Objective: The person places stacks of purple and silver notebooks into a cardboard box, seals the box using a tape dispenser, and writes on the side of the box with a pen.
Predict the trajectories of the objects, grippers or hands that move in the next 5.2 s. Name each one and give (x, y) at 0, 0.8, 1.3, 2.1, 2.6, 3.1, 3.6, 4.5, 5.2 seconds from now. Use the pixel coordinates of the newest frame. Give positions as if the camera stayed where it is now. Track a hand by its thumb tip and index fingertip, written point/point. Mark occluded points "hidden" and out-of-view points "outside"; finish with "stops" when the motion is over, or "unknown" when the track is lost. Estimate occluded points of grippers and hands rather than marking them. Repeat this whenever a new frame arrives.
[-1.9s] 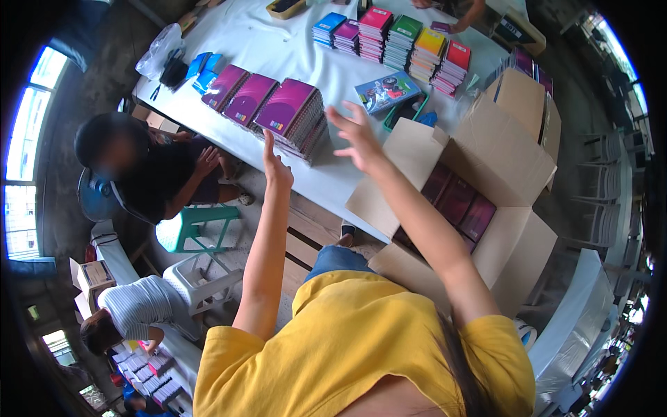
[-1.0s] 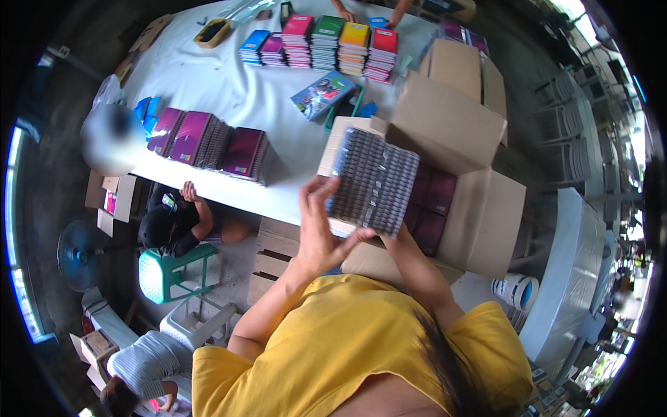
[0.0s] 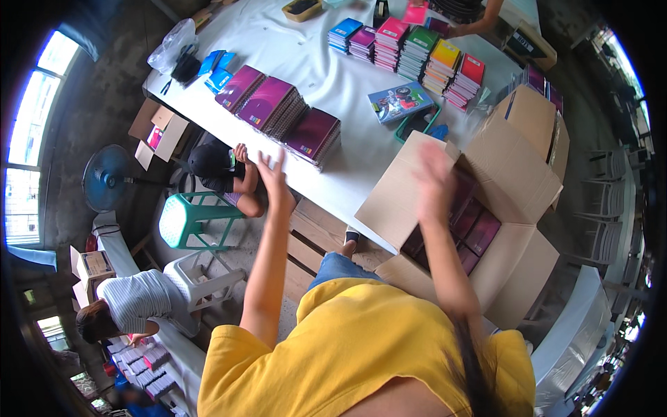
wrapped purple notebook stack: (269, 104) (337, 136) (469, 257) (419, 230) (422, 233) stops
wrapped purple notebook stack: (312, 134) (312, 134) (312, 134) (312, 134) (312, 134) (312, 134) (310, 132) (458, 169) (505, 253)
left hand: (284, 152)/(263, 149) (327, 184)/(269, 134) (465, 290)/(433, 228) (405, 266)/(395, 218) (394, 262)/(396, 215) (379, 213)/(367, 185) (289, 142)/(296, 145) (467, 228)/(429, 163) (444, 266)/(455, 225)
right hand: (422, 156)/(430, 142) (380, 121)/(347, 117) (497, 247)/(468, 239) (423, 229)/(414, 228) (438, 215)/(441, 209) (477, 185)/(480, 177) (311, 125)/(345, 134) (471, 191)/(452, 159) (509, 271)/(507, 250)

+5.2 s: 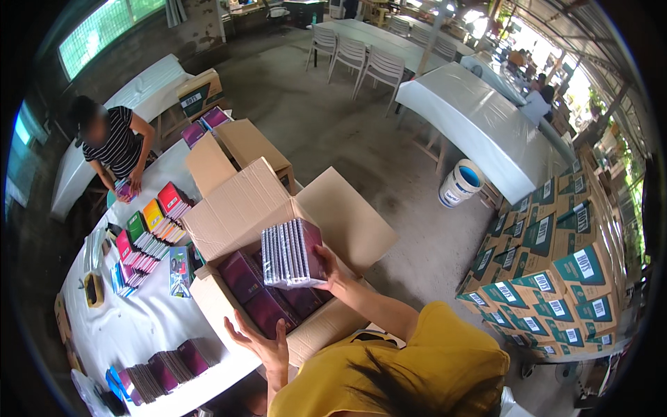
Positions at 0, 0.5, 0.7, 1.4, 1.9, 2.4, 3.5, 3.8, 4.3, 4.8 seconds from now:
wrapped purple notebook stack: (293, 253) (290, 249) (283, 250) (282, 252) (283, 251) (277, 256) stops
left hand: (283, 321)/(237, 314) (281, 334)/(250, 319) (279, 333)/(262, 321) (294, 347)/(273, 327) stops
right hand: (317, 246)/(298, 244) (291, 241)/(285, 244) (280, 246)/(276, 245) (277, 250)/(277, 238) (281, 249)/(283, 235) (275, 253)/(275, 239) (263, 255)/(264, 242) (264, 252)/(268, 238) (264, 249)/(269, 239) (268, 253)/(280, 252)

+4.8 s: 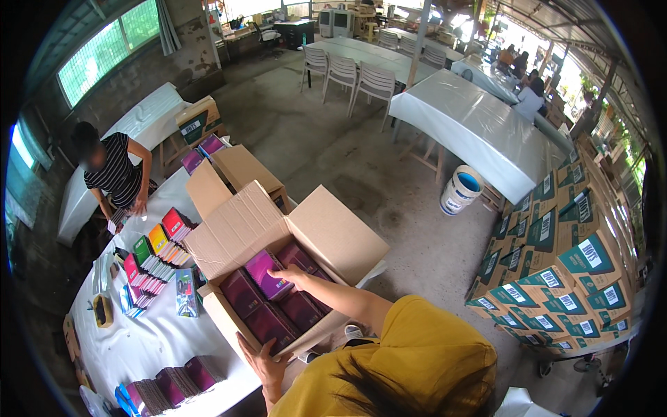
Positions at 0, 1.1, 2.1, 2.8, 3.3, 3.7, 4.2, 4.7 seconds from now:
right hand: (264, 272)/(277, 272) (265, 276)/(274, 270) (265, 275)/(271, 270) (263, 275)/(270, 265) (264, 276)/(270, 265) (259, 280)/(262, 268) (270, 275)/(277, 255) (200, 365)/(190, 346)

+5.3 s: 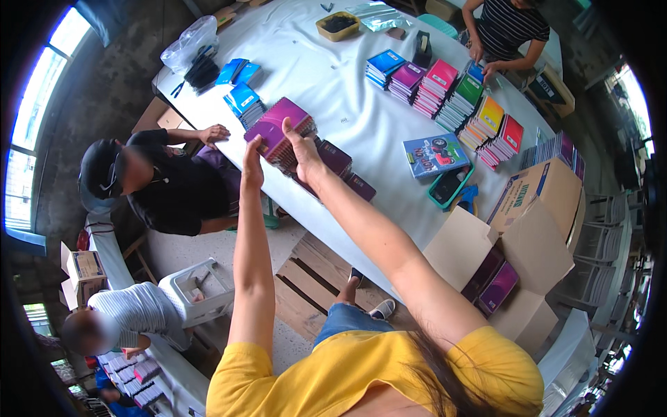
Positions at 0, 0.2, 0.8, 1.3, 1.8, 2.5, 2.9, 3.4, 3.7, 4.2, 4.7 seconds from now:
wrapped purple notebook pack: (277, 127) (326, 148) (493, 336) (461, 315) (465, 321) stops
wrapped purple notebook pack: (283, 149) (297, 142) (446, 303) (455, 327) (522, 306) (506, 297) stops
wrapped purple notebook pack: hidden hidden (321, 173) (321, 173) (321, 173) (321, 173) (321, 173) (328, 170) (349, 161) (457, 283) (489, 345)
wrapped purple notebook pack: hidden hidden hidden hidden hidden hidden (325, 203) (333, 187) (334, 184) (420, 282) (412, 302)
left hand: (255, 137)/(261, 131) (324, 190)/(287, 151) (432, 293)/(433, 264) (442, 322)/(441, 293) (471, 312)/(492, 287) (468, 318)/(493, 289) (367, 244)/(340, 218) (317, 175)/(307, 176) (350, 202)/(304, 179) (427, 267)/(426, 227) (384, 278)/(409, 267)
right hand: (286, 122)/(292, 126) (342, 144)/(312, 141) (506, 329)/(495, 326) (471, 314)/(491, 297) (501, 298)/(531, 288) (496, 304)/(504, 293) (450, 251)/(456, 223) (333, 159)/(338, 157) (383, 169)/(363, 159) (468, 306)/(476, 249) (492, 341)/(499, 325)

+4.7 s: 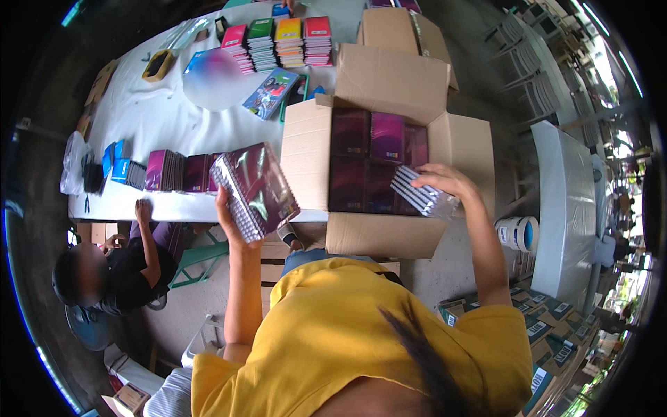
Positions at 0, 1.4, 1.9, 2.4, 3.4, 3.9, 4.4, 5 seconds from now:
wrapped purple notebook pack: (255, 192) (451, 187) (427, 158) (416, 137) (423, 139) stops
wrapped purple notebook pack: (158, 170) (158, 170) (158, 170) (158, 170) (158, 170) (175, 167) (240, 164) (391, 189)
wrapped purple notebook pack: hidden hidden hidden hidden (159, 177) (155, 176) (198, 175) (264, 180)
right hand: (417, 184)/(421, 169) (470, 189)/(462, 177) (427, 153)/(453, 138) (400, 169)/(411, 135) (166, 175)/(187, 162) (175, 159)/(172, 166) (260, 146)/(251, 147) (391, 182)/(400, 180)

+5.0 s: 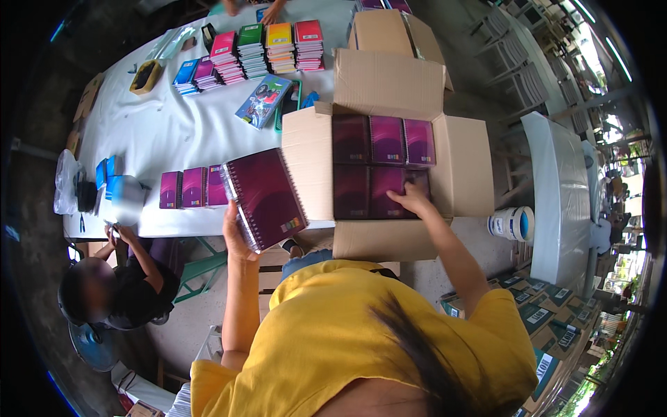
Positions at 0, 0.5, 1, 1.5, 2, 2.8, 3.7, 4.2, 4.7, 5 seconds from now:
wrapped purple notebook pack: (265, 199) (427, 184) (414, 187) stops
wrapped purple notebook pack: (217, 186) (217, 186) (217, 186) (223, 192) (239, 181) (381, 139) (385, 132) stops
wrapped purple notebook pack: hidden hidden hidden hidden hidden (350, 144) (343, 132) stops
wrapped purple notebook pack: (193, 188) (193, 188) (193, 188) (198, 198) (213, 193) (208, 208) (291, 188) (308, 198) (343, 186) (343, 186)
wrapped purple notebook pack: hidden hidden hidden hidden hidden (240, 191) (337, 177) (361, 192) (386, 189) (388, 186)
left hand: (221, 207)/(247, 190) (352, 168)/(349, 150) (204, 221)/(200, 228) (184, 208)/(193, 209) (204, 198)/(209, 191) (194, 216)/(212, 195) (265, 193)/(290, 171) (291, 210)/(305, 187) (362, 202)/(337, 163) (251, 205)/(233, 197)
right hand: (386, 185)/(393, 181) (406, 189)/(429, 153) (301, 170)/(307, 146) (220, 186)/(227, 184) (235, 174)/(239, 177) (391, 140)/(373, 132) (372, 152)/(388, 119) (373, 185)/(367, 182) (399, 182)/(391, 165) (388, 185)/(406, 169)

